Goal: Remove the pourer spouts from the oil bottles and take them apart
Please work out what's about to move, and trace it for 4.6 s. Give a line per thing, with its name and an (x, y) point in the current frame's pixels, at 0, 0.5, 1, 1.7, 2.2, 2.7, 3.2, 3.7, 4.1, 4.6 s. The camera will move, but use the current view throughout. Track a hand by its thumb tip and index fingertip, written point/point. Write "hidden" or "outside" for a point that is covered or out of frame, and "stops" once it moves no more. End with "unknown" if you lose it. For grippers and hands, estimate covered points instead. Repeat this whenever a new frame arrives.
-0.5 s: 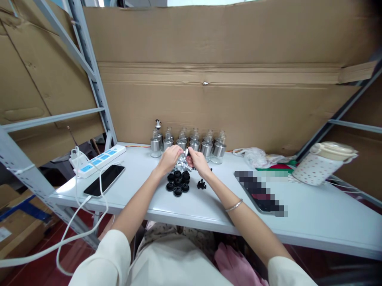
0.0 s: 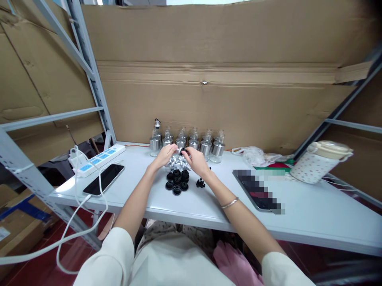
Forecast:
glass oil bottle with steel sleeve: (158, 137) (158, 137) (158, 137) (158, 137) (158, 137) (158, 137) (158, 136) (158, 129) (165, 109) (203, 132)
silver pourer spout with black stopper: (157, 123) (157, 123) (157, 123) (157, 123) (157, 123) (158, 124) (157, 123) (156, 116) (157, 97) (196, 109)
silver spout top: (178, 150) (170, 153) (175, 160) hidden hidden hidden hidden hidden hidden hidden
round black spout stopper: (184, 151) (189, 150) (185, 168) stops
small black spout lever: (156, 119) (156, 119) (156, 119) (156, 119) (156, 120) hidden hidden hidden (155, 92) (192, 98)
left hand: (177, 146)/(175, 153) (171, 148)/(169, 157) (176, 161)/(175, 160) (164, 139)/(164, 136) (158, 129)/(158, 127) (160, 127)/(161, 122) (156, 125)/(158, 119) (155, 116)/(157, 112) (156, 97)/(156, 89) (198, 106)/(197, 89)
right hand: (183, 151)/(183, 155) (189, 153)/(184, 150) (191, 169)/(183, 167) (192, 158)/(186, 159) (194, 155)/(188, 157) (194, 155)/(189, 157) (196, 154)/(190, 156) (196, 152)/(190, 150) (202, 144)/(197, 144) (180, 156)/(188, 144)

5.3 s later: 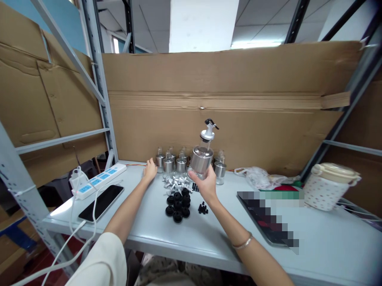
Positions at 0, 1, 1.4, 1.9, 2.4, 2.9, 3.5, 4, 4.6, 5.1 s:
glass oil bottle with steel sleeve: (201, 160) (182, 165) (187, 167) (180, 173) (184, 186) (176, 213) (159, 166) stops
silver pourer spout with black stopper: (208, 131) (194, 143) (198, 145) (196, 167) (203, 177) (205, 177) (218, 169) (216, 170) (215, 172) (212, 173)
small black spout lever: (209, 122) (198, 137) (201, 138) (202, 165) (209, 175) hidden hidden hidden hidden hidden
tiny black nozzle cap: (218, 128) (201, 141) (203, 144) hidden hidden hidden hidden hidden hidden hidden
left hand: (155, 167)/(154, 158) (163, 157)/(161, 154) (190, 188)/(182, 158) (180, 176)/(180, 164) (179, 192)/(187, 178) (176, 213)/(196, 204) (167, 168)/(160, 157) unknown
right hand: (189, 171)/(196, 165) (172, 175)/(181, 166) (182, 172)/(183, 165) (189, 171)/(194, 167) (189, 175)/(195, 179) (199, 172)/(195, 182) (219, 159)/(217, 167) (216, 160)/(215, 169) (215, 162)/(214, 171) (210, 164)/(211, 172)

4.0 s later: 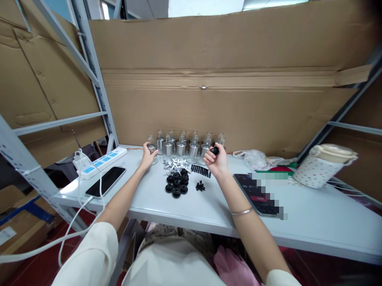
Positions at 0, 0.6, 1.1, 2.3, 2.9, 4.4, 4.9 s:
silver pourer spout with black stopper: (214, 151) (214, 152) (210, 154) (195, 157) (182, 162) (181, 166) (183, 166)
right hand: (215, 142)/(214, 150) (213, 143)/(213, 152) (209, 145)/(209, 154) (190, 157)/(191, 154) (183, 162)/(186, 160) (182, 163)/(185, 165) (179, 166)/(186, 167)

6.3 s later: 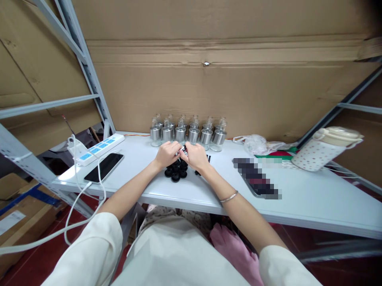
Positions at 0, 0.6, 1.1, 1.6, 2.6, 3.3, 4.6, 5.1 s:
silver pourer spout with black stopper: (182, 149) (182, 150) (179, 149) (176, 147) (168, 144) stops
small black spout lever: (184, 149) (185, 148) (182, 149) (186, 145) (205, 153) (214, 161) (210, 160) (210, 160)
left hand: (182, 150)/(179, 152) (182, 151)/(180, 153) (176, 151)/(181, 147) (173, 147)/(177, 146) (167, 146)/(172, 144) stops
right hand: (178, 149)/(184, 152) (179, 150)/(185, 152) (178, 152)/(181, 151) (185, 145)/(184, 147) (203, 153)/(205, 154) (215, 160)/(213, 159) (210, 158)/(208, 158) (207, 157)/(207, 156)

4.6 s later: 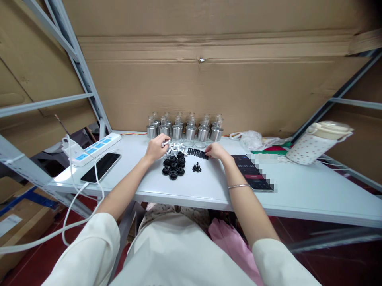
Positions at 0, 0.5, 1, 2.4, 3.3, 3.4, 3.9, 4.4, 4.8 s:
silver pourer spout with black stopper: (165, 143) (166, 143) (175, 148) (179, 151) (174, 148) stops
tiny black nozzle cap: hidden hidden (182, 146) (185, 151) (192, 150) (195, 152) (197, 159) (197, 163) (196, 166)
left hand: (165, 144)/(169, 142) (165, 144)/(170, 142) (179, 150)/(178, 147) (182, 152)/(179, 150) (175, 148)/(176, 146) stops
right hand: (207, 155)/(205, 155) (204, 154)/(204, 153) (182, 145)/(183, 151) (180, 146)/(191, 152) (191, 152)/(194, 153) (194, 152)/(196, 153) (197, 158)/(197, 160) (196, 162)/(198, 162) (194, 165)/(197, 164)

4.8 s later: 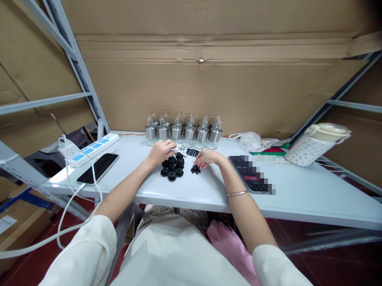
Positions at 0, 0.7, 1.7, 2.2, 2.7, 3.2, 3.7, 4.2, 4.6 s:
right hand: (193, 166)/(196, 165) (193, 168)/(197, 167) (189, 172)/(190, 169) (197, 176)/(193, 166) (192, 173)/(192, 164) (191, 168)/(193, 163) (197, 167)/(198, 162) stops

